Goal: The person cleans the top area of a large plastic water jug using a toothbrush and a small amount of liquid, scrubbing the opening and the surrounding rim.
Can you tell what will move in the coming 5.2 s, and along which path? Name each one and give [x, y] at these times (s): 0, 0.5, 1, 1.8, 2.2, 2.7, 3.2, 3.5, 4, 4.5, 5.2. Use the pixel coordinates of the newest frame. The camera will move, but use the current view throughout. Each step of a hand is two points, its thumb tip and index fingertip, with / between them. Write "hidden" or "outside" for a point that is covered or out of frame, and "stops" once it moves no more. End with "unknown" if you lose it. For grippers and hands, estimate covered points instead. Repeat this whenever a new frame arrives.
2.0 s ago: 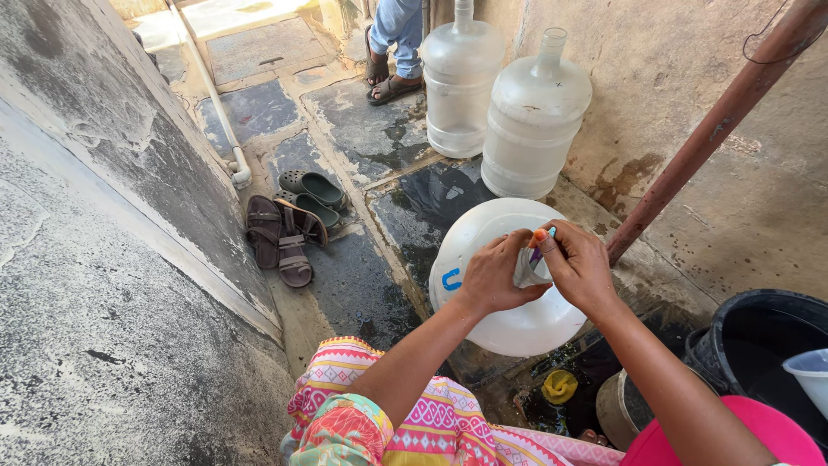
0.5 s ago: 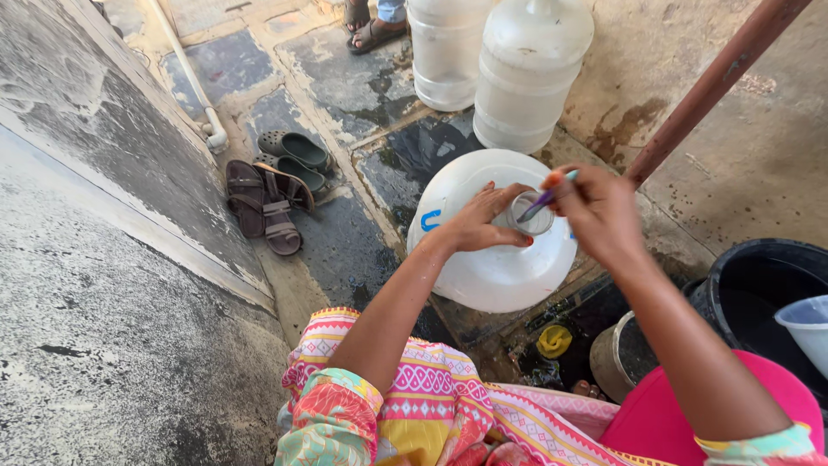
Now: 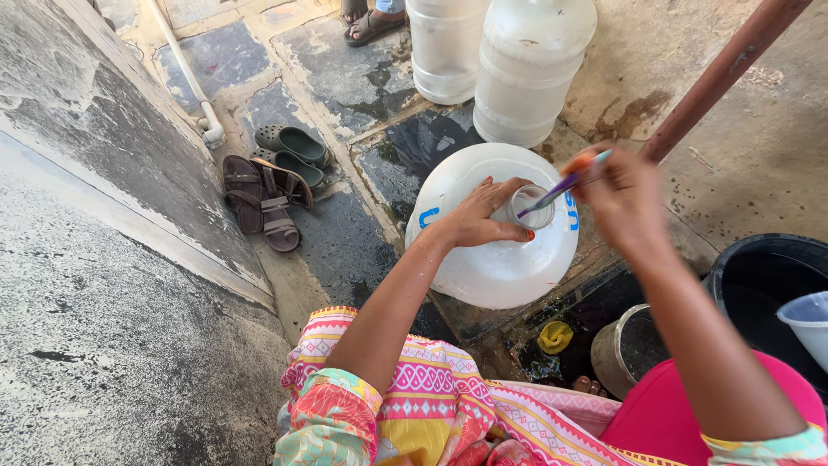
purple and teal toothbrush: [559, 189] [546, 198] [543, 198] [571, 193] [557, 193] [528, 203] [577, 195] [533, 199] [534, 202] stops
right hand: [580, 158]/[569, 171] [558, 167]/[551, 180] [552, 172]/[546, 184] [601, 157]/[587, 172] [578, 164]/[569, 169] [537, 178]/[532, 184] [612, 161]/[599, 167] [544, 176]/[541, 176] [543, 178]/[534, 190] stops

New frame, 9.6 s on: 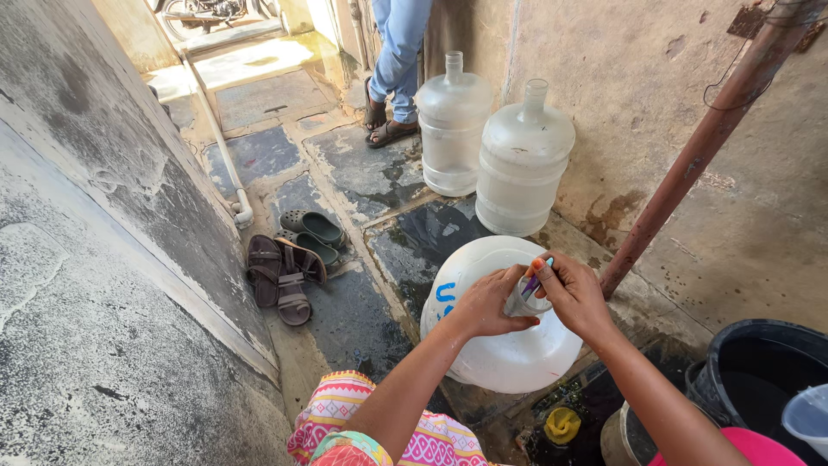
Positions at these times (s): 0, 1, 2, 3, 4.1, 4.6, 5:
purple and teal toothbrush: [532, 283] [551, 269] [531, 281] [540, 283] [529, 290] stops
left hand: [537, 323]/[531, 271] [533, 320]/[529, 270] [527, 323]/[529, 273] stops
right hand: [536, 259]/[531, 274] [573, 241]/[561, 252] [541, 258]/[539, 268] [551, 256]/[546, 267] [540, 268]/[538, 275] stops

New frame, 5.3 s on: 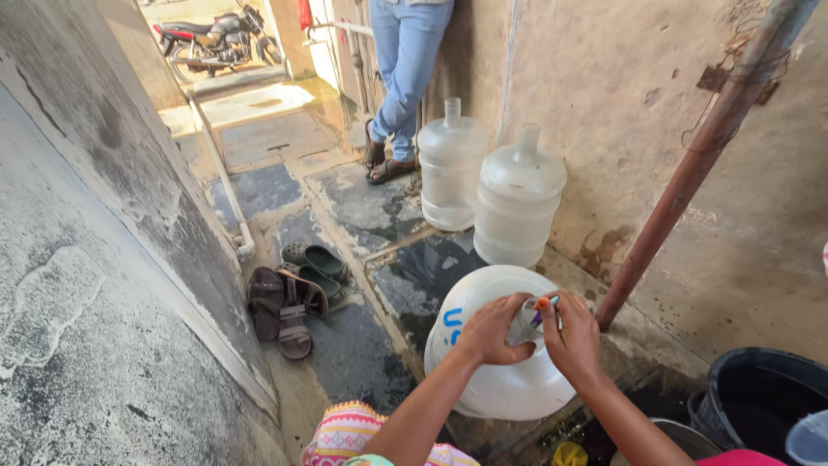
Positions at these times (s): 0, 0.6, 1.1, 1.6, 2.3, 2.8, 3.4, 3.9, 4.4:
right hand: [543, 291]/[541, 300] [559, 277]/[554, 284] [544, 287]/[539, 298] [536, 294]/[536, 300] stops

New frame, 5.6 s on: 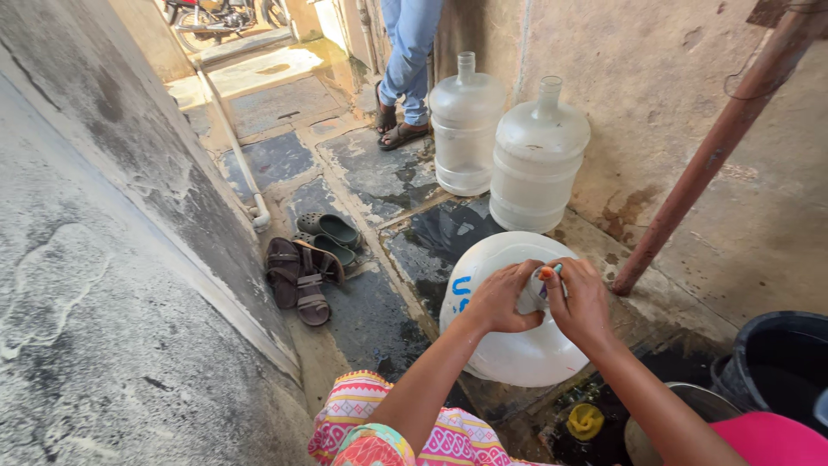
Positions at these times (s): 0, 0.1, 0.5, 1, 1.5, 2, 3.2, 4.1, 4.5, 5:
purple and teal toothbrush: [545, 286] [540, 284] [570, 270] [545, 278] [547, 278] [545, 277] [557, 284] [543, 279] stops
right hand: [546, 269]/[546, 274] [551, 264]/[551, 268] [593, 244]/[587, 252] [559, 253]/[555, 259] [557, 255]/[553, 262] stops

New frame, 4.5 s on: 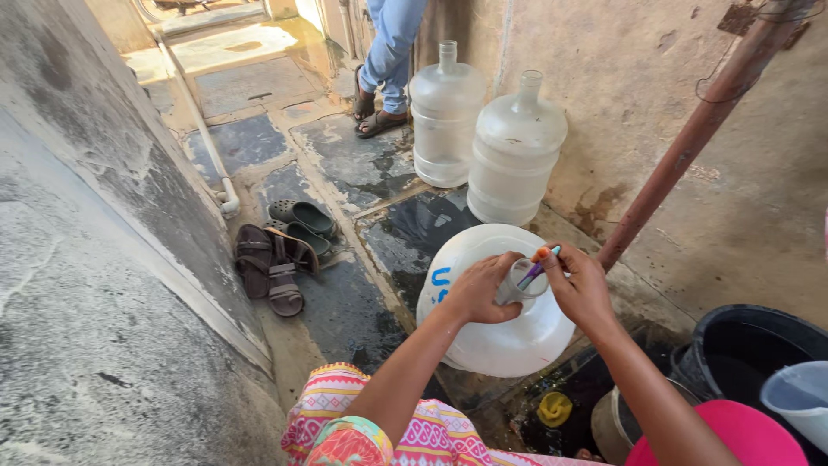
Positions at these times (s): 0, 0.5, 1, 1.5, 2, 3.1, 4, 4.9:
purple and teal toothbrush: [533, 272] [534, 275] [554, 263] [526, 273] [566, 264] [533, 273] [531, 266] [557, 254]
large plastic water jug with blue lettering: [497, 302] [497, 303] [498, 302] [490, 302] [499, 302] [496, 301] [498, 291] [498, 275]
left hand: [520, 309]/[523, 258] [520, 310]/[525, 264] [520, 310]/[526, 260] [527, 308]/[523, 259] [535, 307]/[523, 265] [539, 300]/[528, 263] [529, 306]/[529, 250] [527, 309]/[531, 255]
right hand: [547, 253]/[544, 258] [546, 253]/[542, 258] [581, 235]/[568, 244] [534, 256]/[538, 259] [590, 240]/[581, 246] [540, 257]/[536, 258] [539, 254]/[532, 254] [577, 236]/[570, 244]

